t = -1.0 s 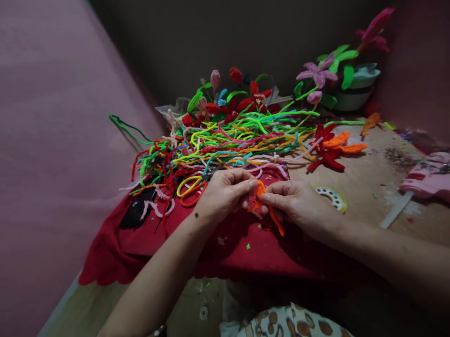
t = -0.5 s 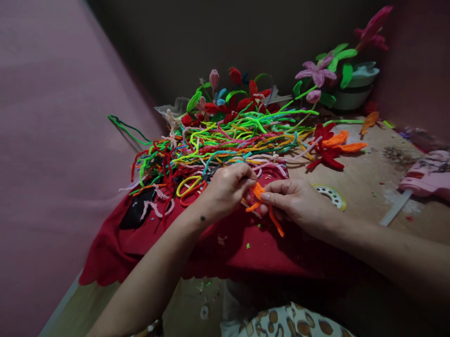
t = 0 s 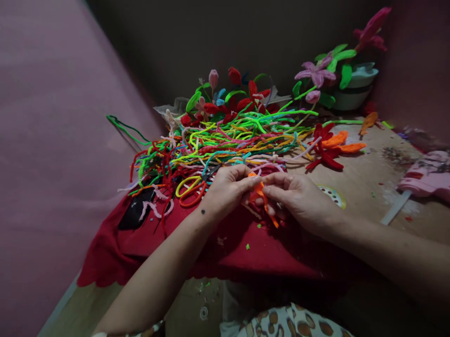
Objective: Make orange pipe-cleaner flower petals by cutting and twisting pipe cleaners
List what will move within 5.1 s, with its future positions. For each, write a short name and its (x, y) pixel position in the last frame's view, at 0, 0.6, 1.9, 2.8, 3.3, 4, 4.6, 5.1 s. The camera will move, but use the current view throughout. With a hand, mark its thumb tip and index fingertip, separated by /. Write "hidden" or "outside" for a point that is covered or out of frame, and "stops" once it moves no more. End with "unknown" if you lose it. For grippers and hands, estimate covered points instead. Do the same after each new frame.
orange pipe-cleaner petal: (259, 192) (257, 191) (259, 192) (260, 193) (265, 189) (274, 168) (284, 157) (284, 145)
left hand: (265, 179)/(257, 187) (268, 190)/(260, 200) (261, 191)/(261, 181) (262, 181)/(259, 190) (260, 177)/(259, 181) (248, 169)/(249, 180) (283, 190)/(275, 198) (263, 157)/(260, 161)
right hand: (260, 189)/(259, 197) (265, 195)/(266, 200) (256, 199)/(259, 209) (256, 199)/(257, 210) (260, 191)/(265, 205) (268, 171)/(266, 177) (274, 162)/(284, 174) (278, 147)/(280, 160)

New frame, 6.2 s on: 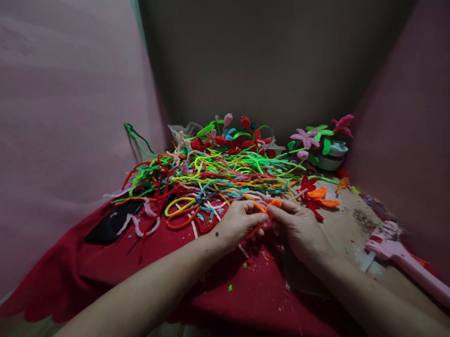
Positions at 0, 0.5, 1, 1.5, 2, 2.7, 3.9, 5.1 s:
left hand: (270, 218)/(271, 217) (268, 216)/(267, 217) (265, 210)/(263, 214) (267, 213)/(268, 216) (261, 212)/(265, 220) (268, 216)/(264, 223) (268, 215)/(273, 237) (275, 220)/(268, 227)
right hand: (269, 207)/(266, 210) (275, 203)/(276, 210) (266, 210)/(265, 213) (266, 210)/(265, 215) (265, 211)/(265, 216) (268, 212)/(268, 217) (269, 213)/(268, 220) (282, 199)/(277, 216)

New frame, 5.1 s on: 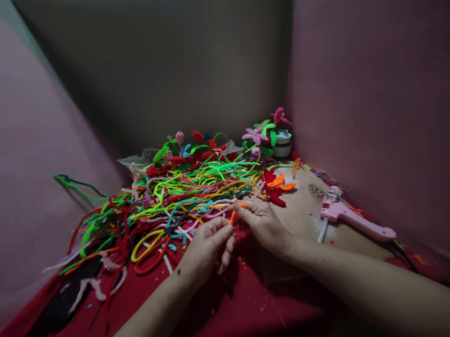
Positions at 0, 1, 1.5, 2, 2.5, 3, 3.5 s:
orange pipe-cleaner petal: (236, 213) (276, 178) stops
pile of colorful pipe cleaners: (176, 198) (176, 198) (176, 198) (176, 198) (176, 198) (188, 189) (187, 190)
left hand: (237, 226)/(234, 235) (273, 172)/(273, 172) (213, 171)/(214, 174) (194, 204)/(200, 204) (207, 200)/(211, 201) (198, 186)/(200, 188) (195, 183)/(193, 188)
right hand: (235, 205)/(236, 223) (226, 270)/(237, 266) (230, 284)/(240, 287) (229, 284)/(238, 293) (228, 279)/(237, 288) stops

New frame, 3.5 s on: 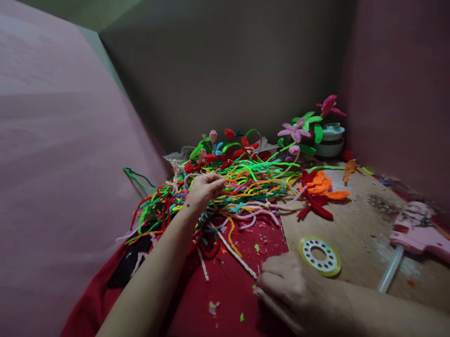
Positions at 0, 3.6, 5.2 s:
pile of colorful pipe cleaners: (219, 187) (184, 201) (165, 219)
left hand: (228, 182)/(224, 186) (184, 206)/(182, 200) (195, 207)/(188, 198)
right hand: (260, 291)/(269, 302) (168, 192)/(170, 187) (142, 212)/(155, 213)

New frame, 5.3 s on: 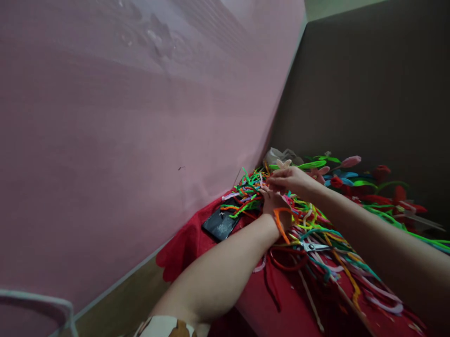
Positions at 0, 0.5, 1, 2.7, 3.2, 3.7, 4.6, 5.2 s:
left hand: (292, 212)/(282, 197) (291, 217)/(282, 201) (295, 217)/(285, 198) (300, 224)/(290, 202) (299, 222)/(288, 204) (300, 223)/(289, 206) (299, 223)/(289, 204) (297, 220)/(288, 202)
right hand: (266, 183)/(268, 190) (249, 184)/(248, 183) (269, 182)/(264, 178) (270, 178)/(271, 180) (272, 188)/(271, 190) (267, 182)/(267, 179) (265, 177)/(266, 175) (273, 181)/(276, 183)

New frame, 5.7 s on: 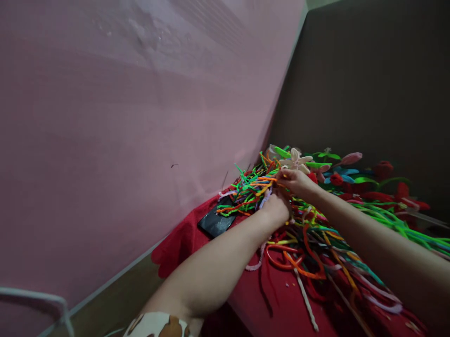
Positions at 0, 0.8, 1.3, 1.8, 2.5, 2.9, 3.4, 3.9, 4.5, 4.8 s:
long orange pipe cleaner: hidden hidden hidden (313, 141) (403, 148) (391, 294) outside outside hidden hidden
pile of colorful pipe cleaners: (308, 211) (293, 210) (293, 202) (299, 204) (317, 219) (286, 197) stops
left hand: (287, 214)/(284, 202) (259, 181)/(253, 179) (258, 172)/(258, 168) (262, 178)/(267, 169) (287, 169)/(289, 164) outside outside unknown
right hand: (275, 182)/(277, 184) (280, 172)/(277, 164) (292, 147)/(290, 146) (321, 121)/(317, 123) outside outside outside unknown

